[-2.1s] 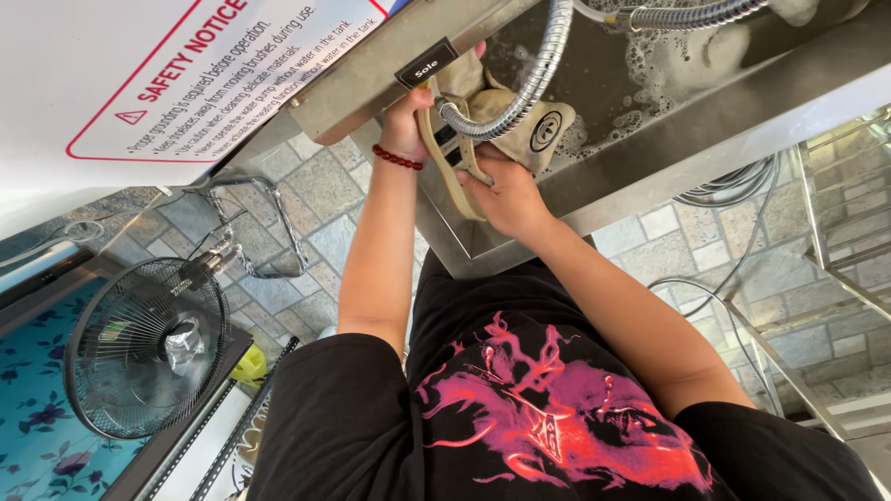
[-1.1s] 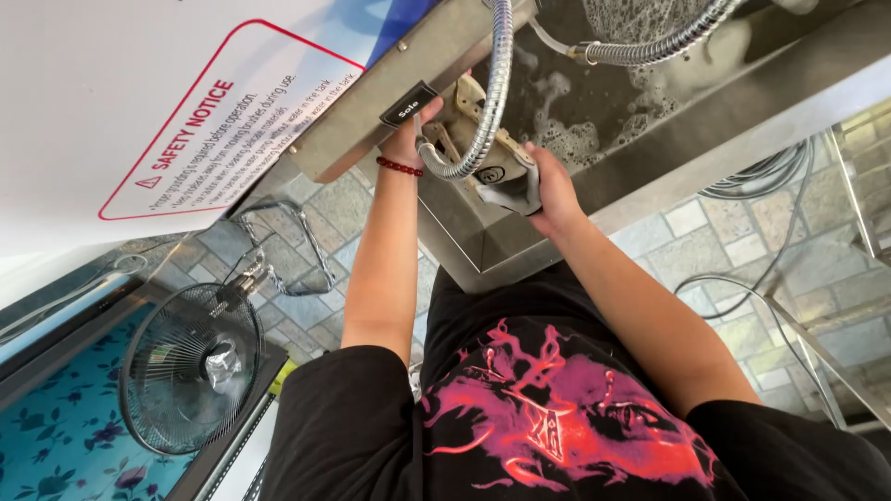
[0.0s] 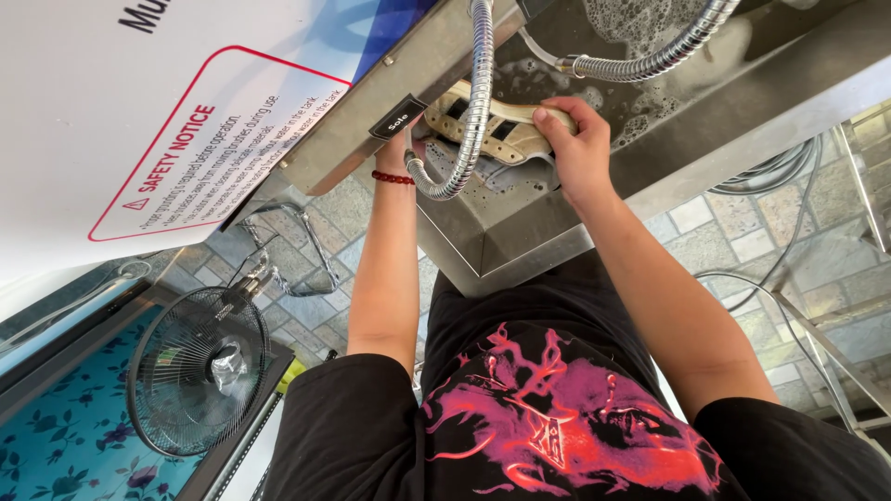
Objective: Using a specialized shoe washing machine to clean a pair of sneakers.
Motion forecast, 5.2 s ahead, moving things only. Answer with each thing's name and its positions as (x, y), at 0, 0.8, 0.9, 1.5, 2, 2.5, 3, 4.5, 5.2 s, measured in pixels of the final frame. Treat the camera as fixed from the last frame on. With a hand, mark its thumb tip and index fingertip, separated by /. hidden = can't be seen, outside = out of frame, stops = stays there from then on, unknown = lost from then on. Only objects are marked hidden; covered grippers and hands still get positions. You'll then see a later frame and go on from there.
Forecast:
beige sneaker with black stripes: (496, 131) (487, 115) (488, 122) (470, 126) (467, 148) (459, 160) (441, 163) (467, 192) (450, 159)
left hand: (405, 104)/(410, 93) (391, 120)/(399, 110) (374, 124)/(391, 110) (363, 128)/(385, 111) (390, 109)/(412, 99) (397, 89)/(402, 78) (391, 112)/(408, 104) (475, 189)/(455, 123) (437, 140)/(446, 115)
right hand: (540, 111)/(539, 106) (521, 92)/(535, 72) (529, 94)/(536, 75) (495, 113)/(512, 93) (481, 165)/(496, 127) (456, 177)/(461, 130) (419, 171)/(433, 130) (457, 183)/(473, 135) (424, 188)/(447, 183)

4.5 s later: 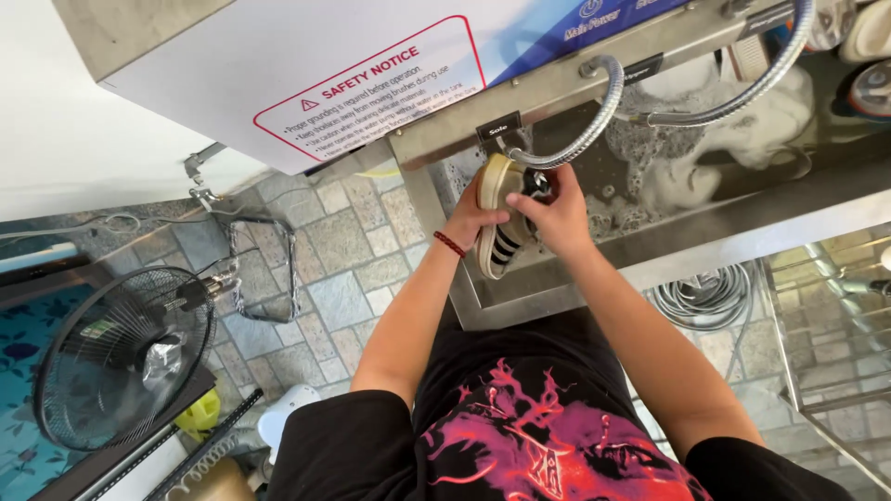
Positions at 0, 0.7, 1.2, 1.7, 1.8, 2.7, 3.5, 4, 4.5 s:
beige sneaker with black stripes: (505, 213) (493, 183) (492, 178) (500, 174) (504, 172) (530, 165) (563, 143) stops
left hand: (510, 213)/(498, 157) (482, 165)/(489, 150) (485, 163)/(478, 144) (471, 168)/(471, 148) (473, 169)/(475, 152) (453, 175)/(451, 160) (507, 136)/(514, 131) (493, 148)/(499, 139) (491, 144)/(498, 136)
right hand: (510, 198)/(529, 162) (470, 200)/(492, 200) (472, 194)/(491, 194) (476, 199)/(479, 180) (479, 201)/(482, 179) (481, 202)/(473, 186) (519, 174)/(517, 164) (516, 180)/(514, 160) (515, 181)/(512, 171)

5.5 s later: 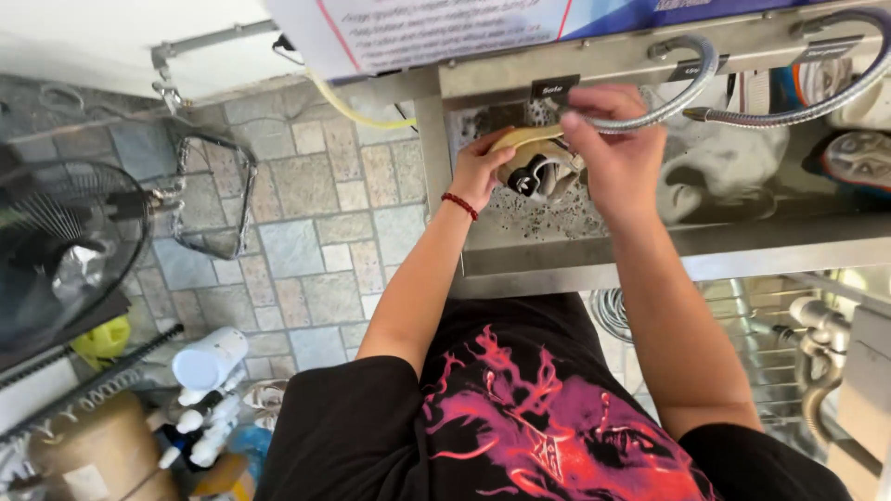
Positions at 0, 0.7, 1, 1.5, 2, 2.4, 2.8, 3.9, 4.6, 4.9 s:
beige sneaker with black stripes: (536, 161) (508, 151) (513, 153) (520, 153) (528, 139) (540, 128) (550, 140) (528, 150) (521, 149) (502, 144)
flexible chrome hose with nozzle: (682, 100) (599, 70) (599, 82) (633, 95) (627, 92) (676, 121) stops
left hand: (515, 146)/(513, 123) (475, 149)/(475, 126) (477, 144)/(479, 123) (494, 144)/(496, 122) (502, 130)/(506, 110) (499, 126)/(502, 109) (500, 129)/(499, 112) (454, 122)/(461, 117) (451, 99)/(471, 91) (457, 114)/(467, 107)
right hand: (567, 120)/(587, 88) (508, 95)/(510, 97) (514, 111)/(514, 108) (544, 128)/(547, 130) (533, 126)/(537, 130) (539, 172)/(551, 144) (495, 174)/(507, 150) (487, 168)/(494, 161) (527, 139)/(525, 129) (531, 132)/(511, 125)

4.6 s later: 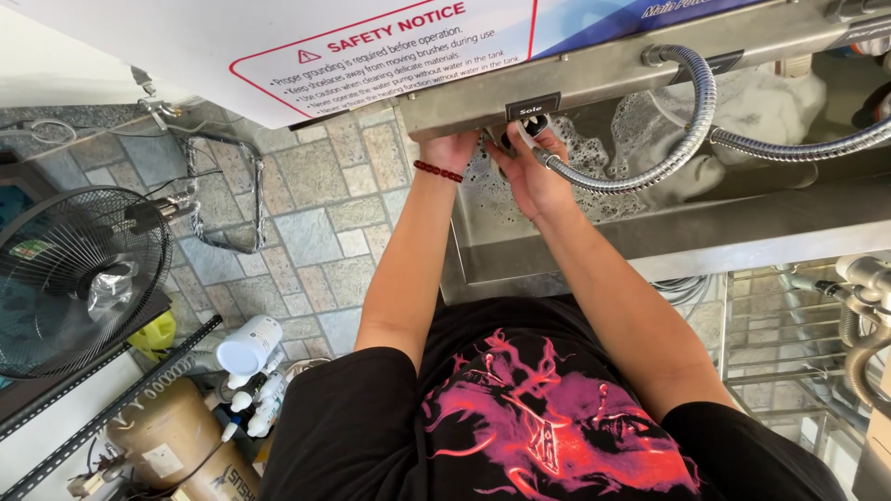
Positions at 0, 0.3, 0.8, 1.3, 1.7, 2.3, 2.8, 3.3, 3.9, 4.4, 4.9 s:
beige sneaker with black stripes: (512, 135) (492, 130) (492, 145) (501, 150) (508, 136) (522, 163) (529, 157) (529, 166) (533, 168) (538, 152) (531, 172)
left hand: (435, 85)/(457, 74) (444, 100)/(455, 90) (475, 113)/(476, 102) (495, 99)/(502, 102) (480, 105)/(492, 96) (498, 115)/(509, 97) (525, 117)/(528, 92) (514, 128)/(513, 98) (514, 121)/(512, 98) (525, 112)/(520, 89) (480, 100)/(497, 94)
right hand: (514, 127)/(511, 116) (519, 119)/(498, 112) (524, 108)/(514, 110) (555, 100)/(539, 104) (568, 96)/(550, 99) (561, 92)/(552, 88) (578, 72)/(564, 73) (564, 114)/(551, 80) (563, 112)/(551, 76) (544, 135)/(547, 93) (563, 109)/(557, 81)

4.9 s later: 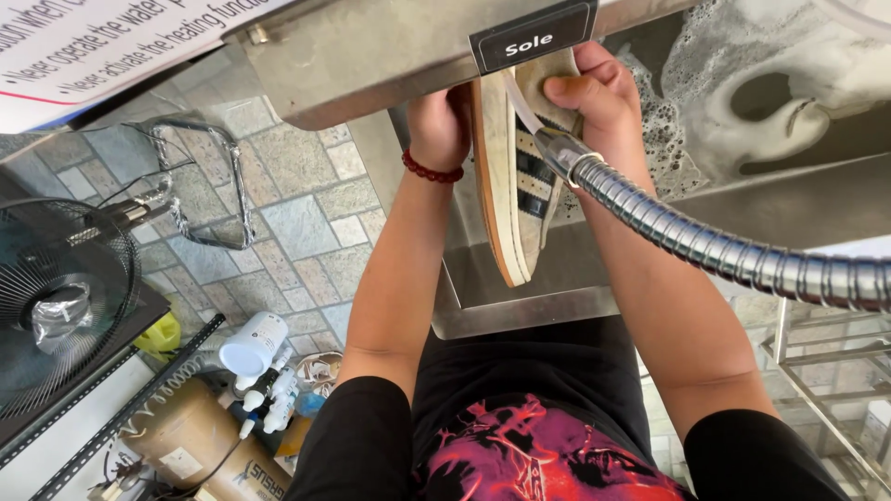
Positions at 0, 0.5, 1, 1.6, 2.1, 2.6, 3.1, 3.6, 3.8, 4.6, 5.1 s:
beige sneaker with black stripes: (522, 164) (530, 165) (524, 165) (528, 163) (522, 167) (514, 121) (510, 110) (501, 103) (514, 95) (538, 75) (555, 65)
left hand: (452, 71)/(474, 59) (471, 60)/(479, 45) (444, 63)/(470, 44) (458, 67)/(485, 50) (465, 94)/(490, 67) (477, 60)/(498, 36) (441, 59)/(468, 48) (411, 58)/(452, 52) (425, 62)/(463, 57) (421, 89)/(437, 72) (402, 86)/(429, 70)
right hand: (553, 85)/(542, 44) (580, 47)/(566, 53) (590, 39)/(568, 45) (580, 63)/(567, 41) (551, 137)/(550, 108) (510, 141)/(513, 110) (476, 144)/(484, 124) (475, 148)/(462, 112) (496, 139)/(472, 94) (449, 175)/(450, 112) (415, 144)/(439, 107)

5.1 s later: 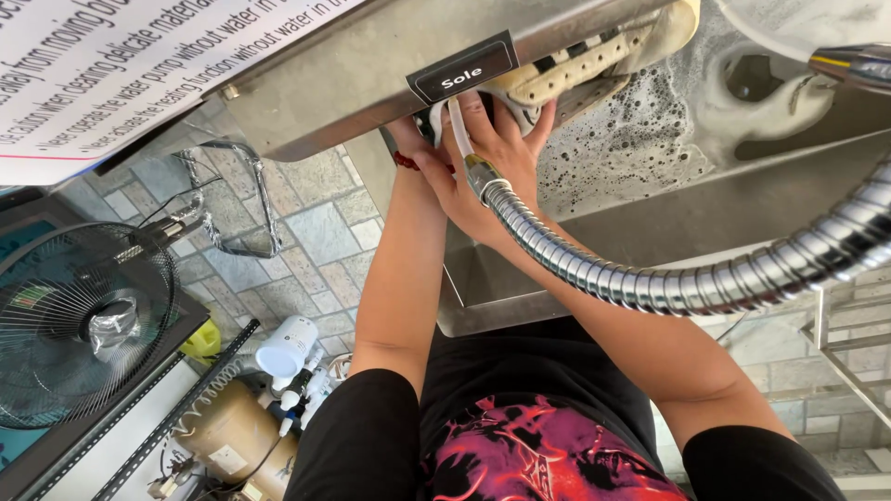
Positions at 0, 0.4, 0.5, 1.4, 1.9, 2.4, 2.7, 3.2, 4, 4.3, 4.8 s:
beige sneaker with black stripes: (564, 70) (572, 70) (576, 69) (590, 85) (572, 86) (577, 84) (564, 89) (569, 96) (548, 108) (536, 109) (575, 90)
left hand: (411, 98)/(437, 80) (398, 134)/(430, 117) (385, 143)/(418, 127) (384, 125)/(433, 108) (393, 97)/(451, 78) (401, 97)/(443, 68) (409, 98)/(447, 74) (411, 103)/(440, 81) (386, 103)/(424, 78) (366, 112)/(406, 62) (390, 87)/(449, 66)
right hand: (422, 157)/(446, 118) (415, 164)/(448, 127) (418, 163)/(453, 123) (422, 183)/(462, 148) (408, 189)/(453, 139) (402, 194)/(450, 133) (410, 194)/(460, 136) (515, 187)/(527, 174) outside outside (738, 15)/outside

